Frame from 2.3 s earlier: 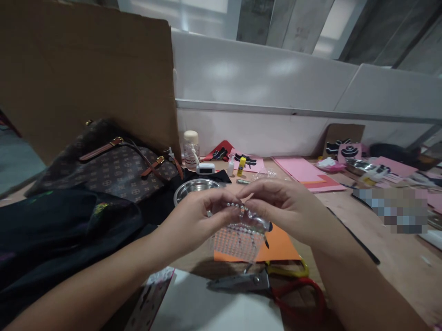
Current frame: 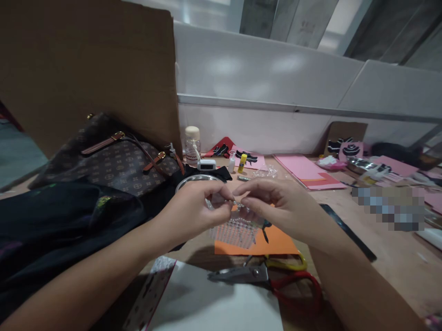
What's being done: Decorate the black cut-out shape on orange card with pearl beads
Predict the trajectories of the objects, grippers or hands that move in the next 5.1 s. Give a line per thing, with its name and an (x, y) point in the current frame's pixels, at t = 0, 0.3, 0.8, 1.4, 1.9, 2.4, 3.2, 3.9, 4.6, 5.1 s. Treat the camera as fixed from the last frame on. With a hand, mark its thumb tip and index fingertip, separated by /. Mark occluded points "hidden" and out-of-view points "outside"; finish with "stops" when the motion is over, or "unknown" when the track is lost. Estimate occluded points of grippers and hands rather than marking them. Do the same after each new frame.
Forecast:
clear sheet of adhesive pearl beads: (235, 229) (257, 227) (249, 216) (248, 219) (246, 222) (243, 219) (238, 218) stops
left hand: (231, 205)/(231, 209) (249, 209)/(254, 209) (244, 199)/(246, 204) (245, 205)/(245, 206) (242, 207)/(239, 207) (240, 196)/(239, 199) (236, 198)/(237, 200) (233, 198)/(234, 201) (238, 198)/(241, 197) (236, 199)/(238, 199)
right hand: (244, 201)/(233, 198) (254, 198)/(248, 203) (249, 193)/(245, 198) (247, 197)/(243, 202) (246, 198)/(241, 203) (243, 195)/(240, 195) (243, 199)/(241, 204) (245, 199)/(242, 203) stops

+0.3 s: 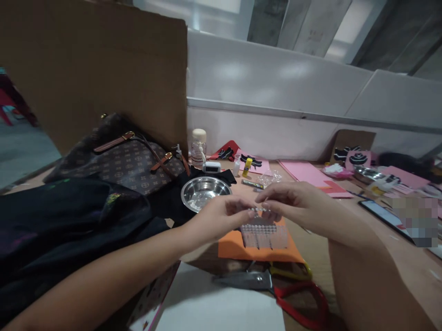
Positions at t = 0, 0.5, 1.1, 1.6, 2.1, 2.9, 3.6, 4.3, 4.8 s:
clear sheet of adhesive pearl beads: (264, 232) (255, 221) (254, 223) (253, 227) (250, 223) (245, 222) stops
left hand: (256, 214)/(261, 214) (251, 204)/(253, 208) (252, 209)/(252, 210) (248, 211)/(246, 210) (247, 200)/(246, 203) (243, 202)/(243, 204) (240, 202)/(241, 205) (246, 202)/(248, 201) (243, 203)/(245, 203)
right hand: (261, 202)/(255, 207) (256, 198)/(251, 202) (255, 201)/(250, 206) (254, 203)/(248, 207) (251, 199)/(247, 199) (250, 203)/(248, 207) (252, 203)/(249, 207) stops

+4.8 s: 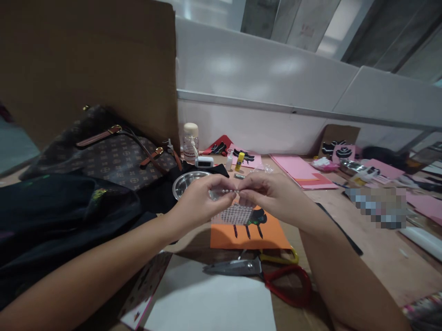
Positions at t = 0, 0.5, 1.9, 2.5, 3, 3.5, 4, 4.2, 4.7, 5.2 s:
short strip of pearl beads: (230, 191) (230, 192) (235, 186) (235, 187) (235, 188) (234, 188) (236, 185) (236, 185) (235, 186) (234, 189)
left hand: (234, 194)/(235, 194) (233, 193)/(234, 194) (223, 185)/(227, 187) (225, 188)/(228, 189) (228, 189)/(231, 190) (226, 191)/(229, 192) (228, 189)/(232, 186) (226, 185)/(230, 186) (230, 188)/(232, 188) (228, 191)/(230, 191)

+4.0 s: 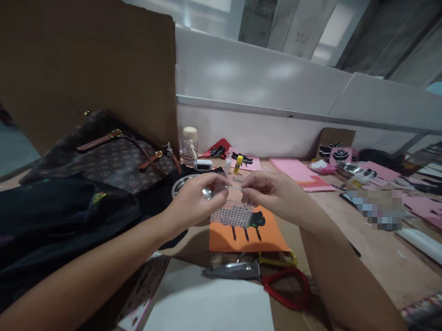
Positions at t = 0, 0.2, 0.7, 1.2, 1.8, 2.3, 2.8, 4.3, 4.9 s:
clear sheet of adhesive pearl beads: (232, 212) (232, 211) (230, 212) (227, 214) (226, 208) (177, 270) (183, 265) hidden hidden
short strip of pearl beads: (234, 188) (234, 188) (233, 189) (232, 191) (227, 184) (202, 239) (207, 238) stops
slim metal craft tool: hidden hidden hidden hidden hidden (240, 256) (237, 260) (216, 250) (216, 250)
left hand: (225, 191)/(230, 189) (224, 188)/(227, 189) (228, 191)/(230, 191) (226, 193)/(228, 193) (228, 191)/(230, 178) (201, 245)/(212, 223) (200, 233)/(212, 216) (188, 264)/(207, 258) (188, 266)/(205, 259)
right hand: (242, 191)/(240, 194) (242, 193)/(240, 195) (240, 193)/(240, 197) (239, 195)/(237, 197) (238, 193)/(235, 190) (261, 276)/(249, 263) (242, 255)/(238, 266) (225, 251)/(218, 255) (224, 250)/(219, 256)

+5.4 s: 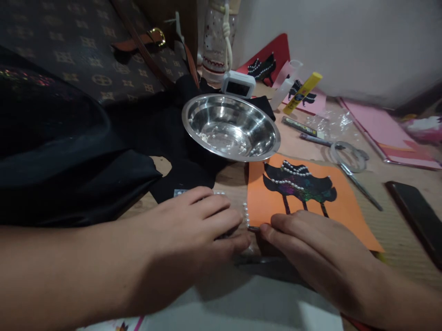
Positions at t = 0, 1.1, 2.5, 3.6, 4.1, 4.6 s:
slim metal craft tool: (256, 229) (256, 228) (256, 225) (269, 261) (264, 277) (263, 277)
left hand: (205, 261)/(247, 242) (207, 260)/(247, 239) (220, 249)/(245, 240) (251, 220)/(242, 220) (250, 215)/(242, 217) (245, 200)/(246, 200)
right hand: (274, 247)/(260, 249) (267, 234)/(263, 241) (266, 231)/(264, 237) (276, 267)/(267, 258) (271, 285)/(258, 266) (272, 283)/(259, 266)

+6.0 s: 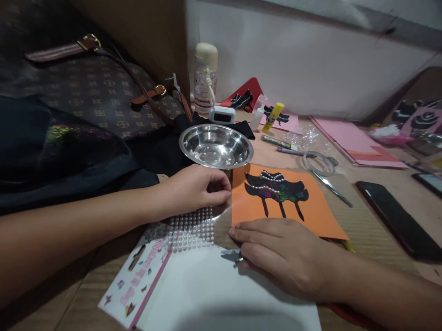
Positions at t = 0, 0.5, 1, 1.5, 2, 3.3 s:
slim metal craft tool: (239, 260) (242, 233) (239, 238) (241, 233) (240, 235) hidden
left hand: (229, 196)/(228, 198) (225, 211)/(225, 213) (229, 214)/(223, 212) (229, 213)/(224, 211) (230, 212)/(225, 211) (228, 200)/(229, 201)
right hand: (246, 267)/(241, 255) (247, 232)/(240, 228) (242, 237)/(244, 240) (243, 233)/(243, 238) (241, 234)/(241, 238) unknown

